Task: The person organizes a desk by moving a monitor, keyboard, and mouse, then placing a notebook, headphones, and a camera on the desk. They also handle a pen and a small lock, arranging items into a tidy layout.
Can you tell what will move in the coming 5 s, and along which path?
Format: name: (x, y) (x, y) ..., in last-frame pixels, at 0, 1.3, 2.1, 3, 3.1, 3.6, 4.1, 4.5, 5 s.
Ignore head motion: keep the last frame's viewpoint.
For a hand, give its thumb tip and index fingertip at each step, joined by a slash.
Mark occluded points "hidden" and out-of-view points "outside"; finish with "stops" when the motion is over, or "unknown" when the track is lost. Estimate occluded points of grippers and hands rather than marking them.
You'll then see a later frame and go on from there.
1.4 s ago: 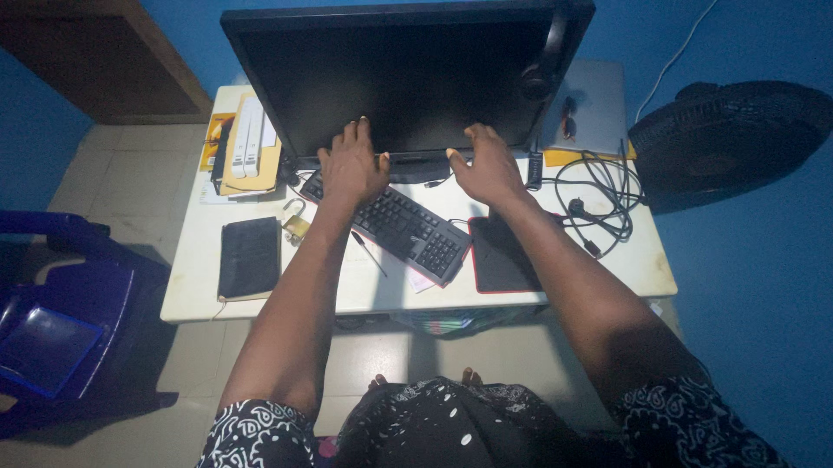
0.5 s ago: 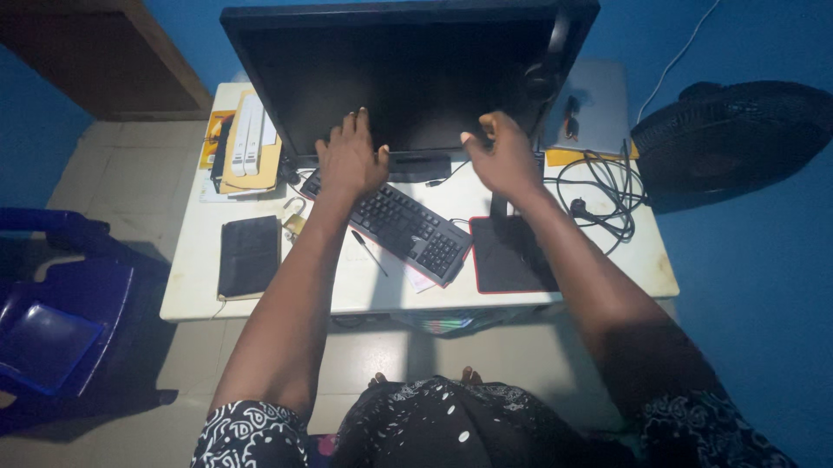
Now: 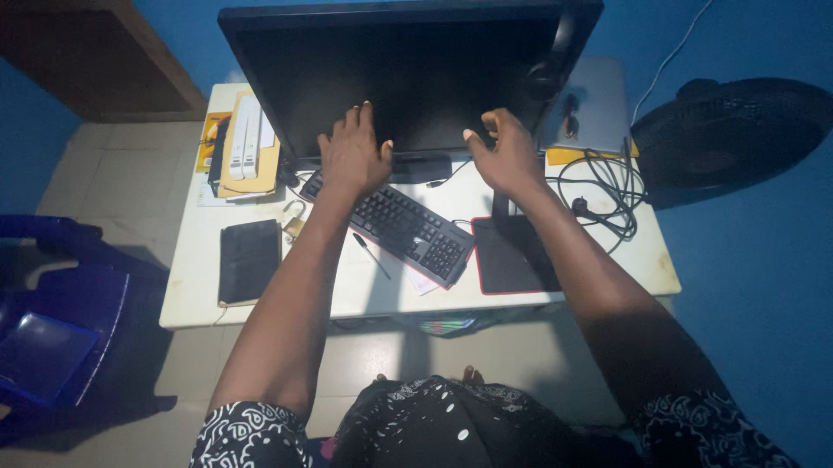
left hand: (386, 146)/(363, 103) (400, 53)/outside outside outside outside (312, 69)/(285, 25) (255, 71)/(226, 21) (211, 78)/(183, 25) (170, 87)/(134, 39)
right hand: (469, 134)/(488, 114) (523, 32)/(531, 42) outside/(478, 11) outside outside (349, 67)/(363, 54) (319, 54)/(337, 35) (284, 56)/(308, 39) (246, 61)/(267, 43)

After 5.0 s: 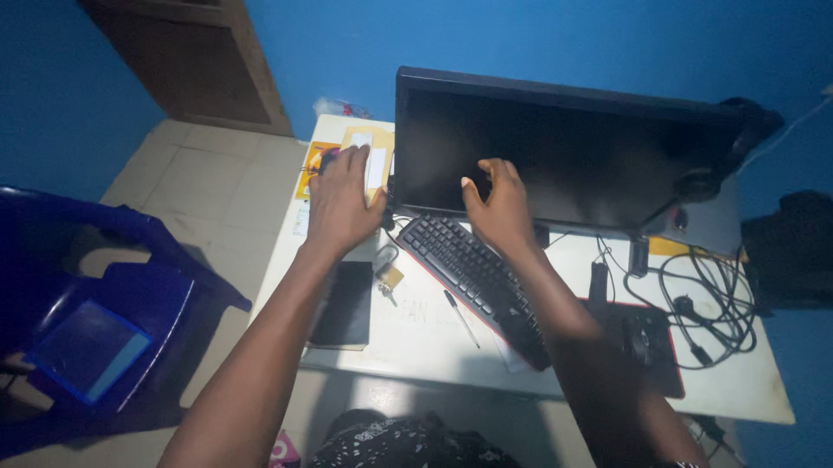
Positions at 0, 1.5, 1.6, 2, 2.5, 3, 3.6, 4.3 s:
brass padlock with keys: (389, 276) (389, 276) (389, 276) (389, 276) (370, 290) (399, 309) (406, 252) (242, 238)
left hand: (382, 192)/(362, 144) (366, 249)/(371, 208) (363, 257)/(365, 217) (306, 302)/(296, 271) (269, 289)/(267, 257) (319, 299)/(319, 268) (380, 267)/(397, 261) (227, 242)/(243, 243)
right hand: (466, 181)/(483, 163) (465, 275)/(479, 273) (459, 284)/(470, 284) (370, 290)/(381, 278) (362, 300)/(370, 292) (382, 316)/(402, 306) (395, 273)/(404, 240) (242, 239)/(249, 228)

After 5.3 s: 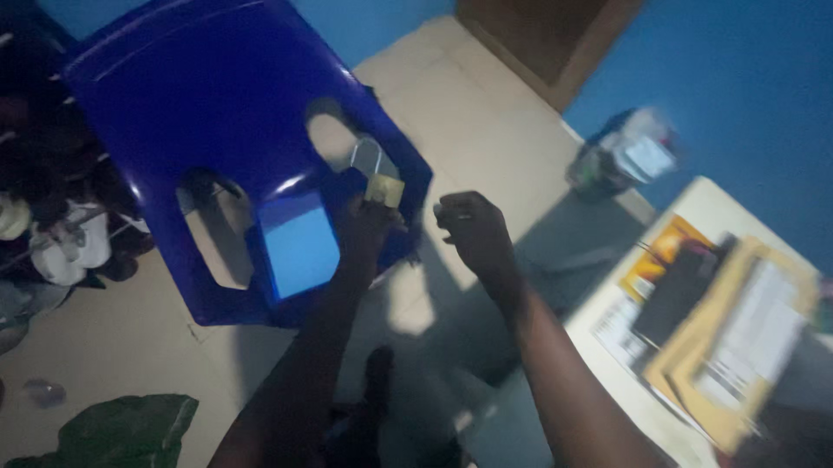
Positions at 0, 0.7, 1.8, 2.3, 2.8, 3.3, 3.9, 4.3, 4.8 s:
brass padlock with keys: (384, 190) (340, 192) hidden (347, 189) stops
left hand: (393, 206)/(385, 196) (353, 193)/(340, 191) (634, 163)/(626, 94) outside outside outside outside outside outside
right hand: (437, 208)/(440, 202) (404, 174)/(406, 178) (756, 284)/(758, 271) outside outside unknown

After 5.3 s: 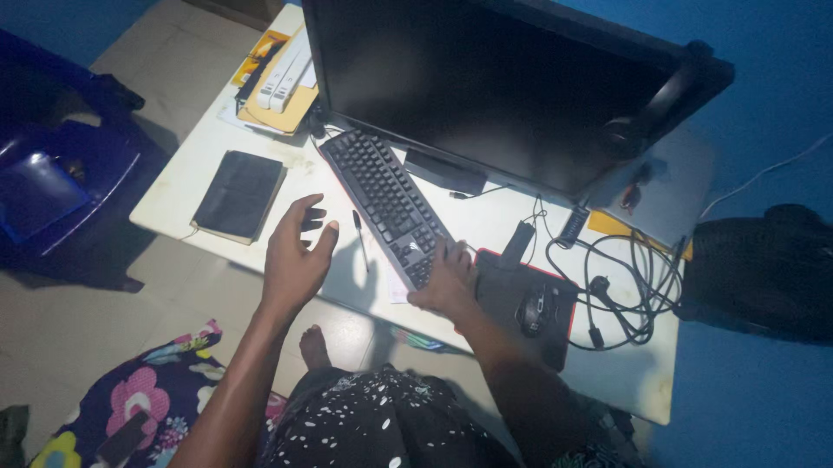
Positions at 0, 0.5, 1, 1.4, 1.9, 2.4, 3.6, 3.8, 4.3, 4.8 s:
black keyboard with red trim: (392, 208) (421, 206) (382, 219) stops
small colorful spiral notebook: (400, 283) (400, 283) (402, 277) (401, 277) (385, 235) (380, 210) (383, 195) (395, 198) (394, 196) (325, 157)
left hand: (336, 225)/(322, 195) (335, 221)/(321, 187) (313, 201)/(305, 161) (290, 204)/(281, 171) (346, 228)/(369, 234) (335, 222)/(354, 210) (286, 156)/(312, 158) (354, 207)/(352, 169) (355, 211)/(360, 198) (188, 152)/(228, 152)
right hand: (414, 301)/(445, 234) (466, 289)/(484, 225) (389, 289)/(435, 268) (390, 281)/(394, 281) (359, 278)/(374, 261) (329, 255)/(362, 212) (401, 199)/(391, 176) (367, 199)/(366, 187) (371, 199)/(366, 190) (301, 167)/(295, 152)

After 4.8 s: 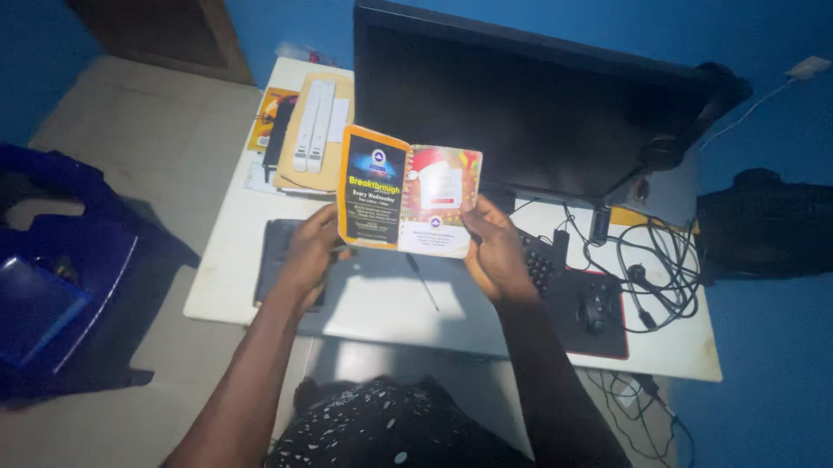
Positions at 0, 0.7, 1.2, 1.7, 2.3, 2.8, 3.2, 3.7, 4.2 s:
small colorful spiral notebook: (409, 194) (359, 217) (396, 213) (446, 190) (341, 244) (319, 251) (317, 258) (302, 262) (261, 260)
black leather notebook: (282, 260) (282, 260) (282, 260) (282, 260) (282, 260) (306, 270) (301, 274) (289, 273) (251, 267)
left hand: (340, 211)/(357, 205) (334, 221)/(319, 193) (385, 205)/(406, 205) (397, 200)/(420, 202) (314, 268)/(307, 255) (279, 276)/(276, 255) (273, 291)/(274, 275) (261, 300)/(255, 287) (227, 297)/(218, 275)
right hand: (465, 206)/(448, 193) (341, 223)/(350, 210) (417, 204)/(407, 201) (471, 193)/(471, 185) (360, 258)/(362, 248) (321, 267)/(330, 262) (315, 278)/(327, 263) (284, 290)/(299, 268) (219, 296)/(235, 268)

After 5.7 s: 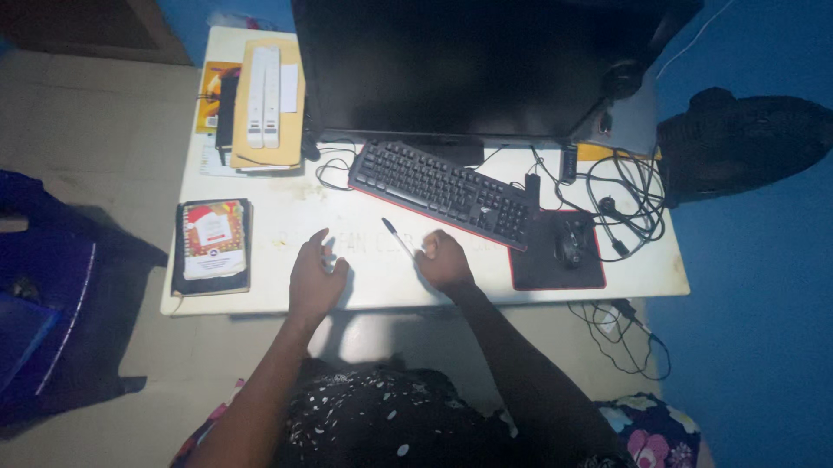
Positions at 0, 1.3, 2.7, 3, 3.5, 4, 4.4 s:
ballpoint pen with black cap: (402, 242) (451, 190) (585, 200) (583, 226) (574, 243) (570, 250) (570, 250)
left hand: (342, 261)/(325, 229) (440, 209)/(432, 196) (510, 188)/(508, 181) (504, 190)/(503, 185) (505, 199)/(503, 195) (491, 202)/(487, 197) (442, 201)/(439, 191)
right hand: (420, 254)/(429, 246) (466, 216)/(459, 218) (588, 208)/(585, 202) (579, 239)/(581, 240) (570, 256)/(575, 258) (609, 227)/(611, 230) (619, 192)/(617, 192)

